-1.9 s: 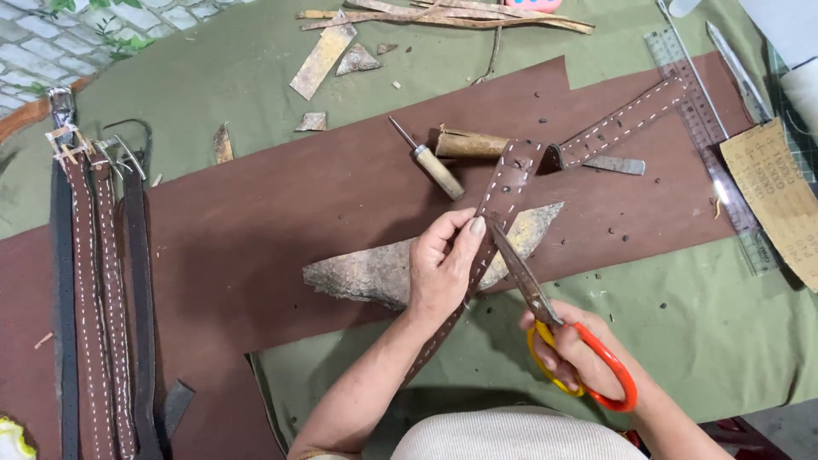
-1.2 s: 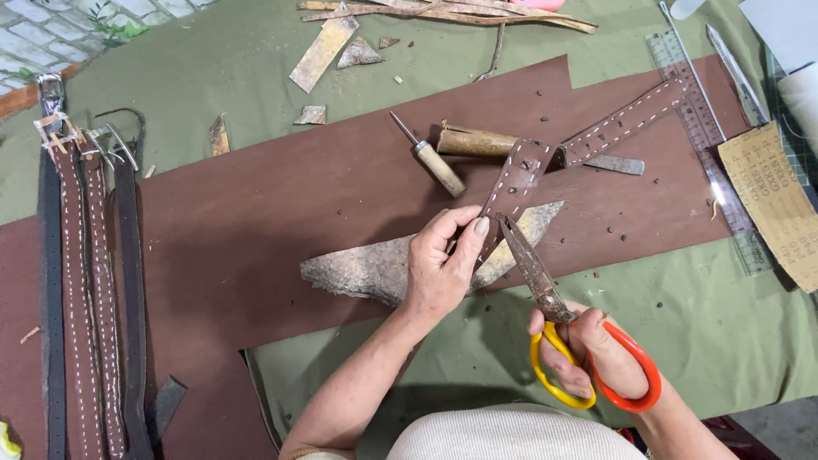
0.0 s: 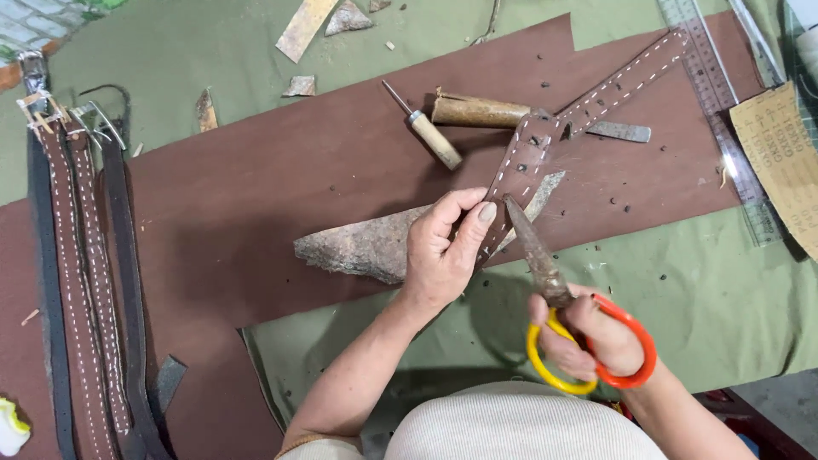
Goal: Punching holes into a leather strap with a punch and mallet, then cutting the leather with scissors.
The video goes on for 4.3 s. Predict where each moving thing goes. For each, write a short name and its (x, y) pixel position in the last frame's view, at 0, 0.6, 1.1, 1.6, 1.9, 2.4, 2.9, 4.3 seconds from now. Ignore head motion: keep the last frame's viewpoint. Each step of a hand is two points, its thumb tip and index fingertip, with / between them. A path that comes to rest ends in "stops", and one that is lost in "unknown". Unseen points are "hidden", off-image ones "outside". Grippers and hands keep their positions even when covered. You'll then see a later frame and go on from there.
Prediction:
scissors with red and yellow handles: (555, 291) (542, 276) (541, 283) (520, 274) (535, 287) (555, 295) (622, 288) (594, 229)
brown stitched leather strap with punched holes: (515, 181) (505, 170) (505, 170) (505, 170) (505, 170) (515, 188) (512, 202) (510, 204)
left hand: (487, 210)/(490, 198) (457, 205)/(459, 185) (515, 240)/(565, 231) (499, 246)/(534, 255) (508, 254)/(546, 256) (486, 212)/(486, 197) (481, 226)/(495, 204) (478, 218)/(489, 214)
right hand: (579, 298)/(536, 324) (551, 287)/(522, 304) (568, 280)/(527, 309) (529, 285)/(509, 305) (539, 301)/(518, 319) (572, 304)/(540, 331) (591, 332)/(618, 279) (639, 224)/(614, 205)

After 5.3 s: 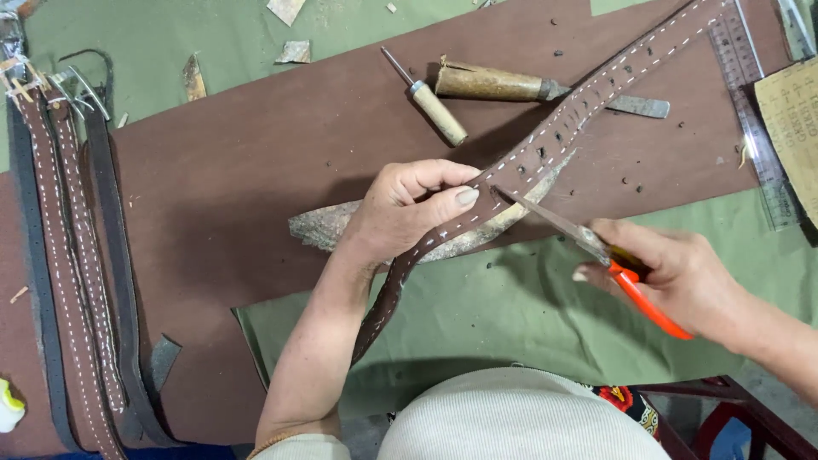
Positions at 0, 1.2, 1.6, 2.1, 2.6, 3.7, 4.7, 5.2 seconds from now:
scissors with red and yellow handles: (598, 248) (609, 213) (600, 200) (593, 251) (607, 239) (579, 294) (588, 287) (570, 300)
brown stitched leather strap with punched holes: (510, 178) (510, 165) (502, 157) (517, 167) (498, 158) (528, 172) (529, 186) (522, 175)
left hand: (472, 194)/(489, 182) (482, 191)/(481, 169) (483, 183)/(486, 164) (485, 191)/(496, 171) (466, 182)/(476, 167) (500, 201)/(498, 177) (495, 215)/(505, 210) (501, 216)/(494, 194)
right hand: (583, 281)/(585, 246) (617, 220)/(640, 207) (635, 208)/(632, 190) (575, 282)/(568, 266) (589, 291)/(614, 229) (614, 304)/(546, 314) (571, 319)/(589, 282) (582, 318)/(543, 331)

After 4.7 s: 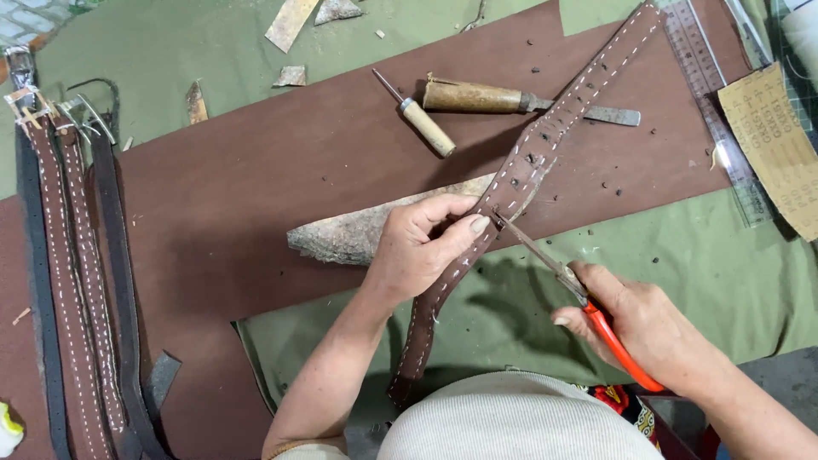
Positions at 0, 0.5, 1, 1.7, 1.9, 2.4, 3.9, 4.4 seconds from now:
scissors with red and yellow handles: (574, 287) (554, 298) (536, 299) (542, 319) (552, 302) (552, 301) (533, 294) (536, 295)
brown stitched leather strap with punched holes: (510, 192) (504, 183) (490, 185) (486, 184) (493, 185) (497, 184) (488, 186) (490, 185)
left hand: (480, 220)/(489, 215) (486, 222)/(479, 201) (476, 225)/(472, 208) (467, 218)/(464, 201) (470, 220)/(466, 200) (475, 219)/(472, 200) (475, 224)/(474, 214) (467, 215)/(476, 213)
right hand: (559, 319)/(575, 283) (565, 314)/(531, 330) (526, 314)/(516, 324) (536, 350)/(516, 331) (570, 314)/(526, 322) (564, 311)/(527, 318) (515, 310)/(514, 311) (531, 313)/(515, 310)

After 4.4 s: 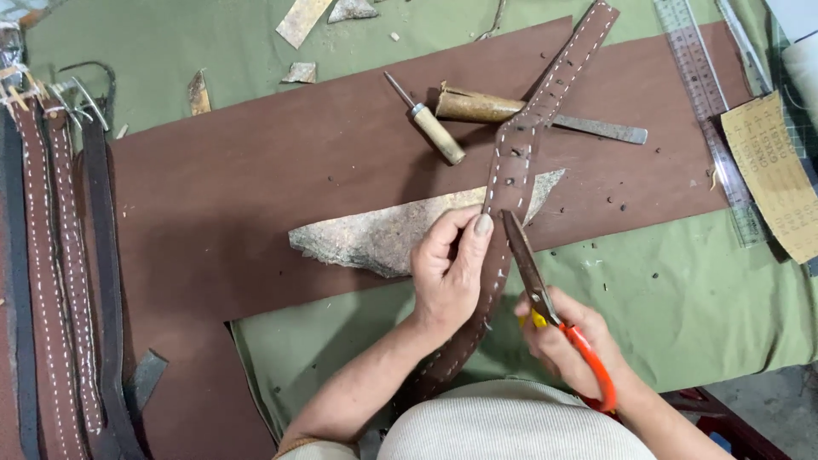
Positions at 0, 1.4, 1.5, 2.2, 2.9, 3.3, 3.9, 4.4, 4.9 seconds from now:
scissors with red and yellow handles: (543, 305) (543, 300) (536, 292) (538, 300) (545, 312) (553, 320) (551, 315) (544, 323) (553, 322)
brown stitched leather strap with punched holes: (507, 194) (507, 196) (499, 193) (501, 196) (505, 208) (511, 213) (507, 204) (505, 221) (513, 233)
left hand: (484, 223)/(492, 221) (490, 225)/(489, 219) (488, 225)/(485, 215) (482, 209)/(483, 222) (479, 218)/(481, 231) (483, 227)/(487, 237) (481, 221)/(486, 225) (478, 231)/(474, 244) (487, 230)/(481, 254)
right hand: (538, 323)/(521, 319) (516, 319)/(541, 302) (512, 310)/(536, 296) (516, 312)/(519, 310) (554, 321)/(522, 333) (569, 343)/(532, 351) (568, 332)/(527, 348) (549, 344)/(532, 360) (531, 334)/(536, 316)

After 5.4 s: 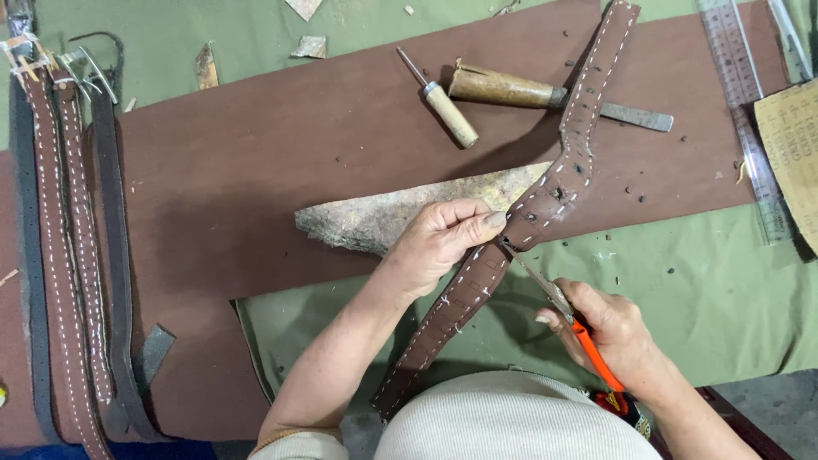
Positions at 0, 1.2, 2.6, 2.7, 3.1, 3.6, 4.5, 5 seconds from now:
scissors with red and yellow handles: (564, 307) (582, 302) (590, 321) (585, 322) (546, 273) (525, 257) (550, 265) (519, 222)
brown stitched leather strap with punched holes: (527, 222) (528, 203) (532, 246) (530, 248) (523, 196) (523, 196) (531, 179) (495, 133)
left hand: (501, 220)/(497, 237) (500, 229)/(512, 216) (485, 246)/(506, 253) (486, 247)/(498, 257) (488, 195)/(494, 182) unknown
right hand: (542, 317)/(556, 303) (610, 324)/(554, 328) (580, 349)/(596, 363) (571, 348)/(585, 357) (538, 293)/(555, 319) (514, 276)/(509, 288) (542, 276)/(524, 280) (518, 226)/(508, 249)

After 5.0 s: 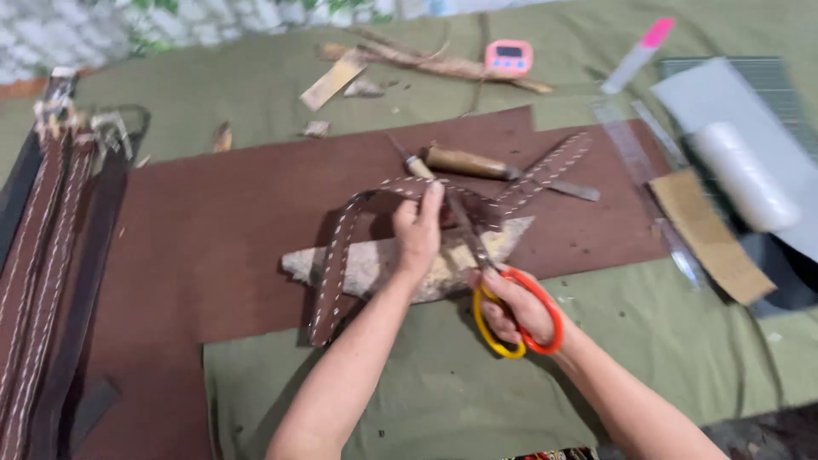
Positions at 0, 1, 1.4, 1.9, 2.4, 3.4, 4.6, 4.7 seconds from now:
scissors with red and yellow handles: (486, 264) (494, 269) (491, 275) (501, 269) (508, 268) (505, 264) (503, 272) (501, 274)
brown stitched leather strap with punched holes: (460, 201) (453, 202) (459, 208) (481, 202) (481, 202) (481, 202) (457, 211) (457, 214)
left hand: (434, 191)/(438, 197) (438, 189)/(445, 215) (438, 188)/(440, 221) (462, 211)/(468, 238) (482, 225)/(523, 236) (482, 233)/(480, 244) (435, 195)/(445, 206) (435, 196)/(443, 212)
right hand: (485, 267)/(478, 291) (512, 274)/(480, 294) (491, 290)/(480, 303) (517, 273)/(489, 295) (530, 264)/(495, 297) (517, 277)/(495, 296) (529, 274)/(489, 306) (528, 275)/(488, 306)

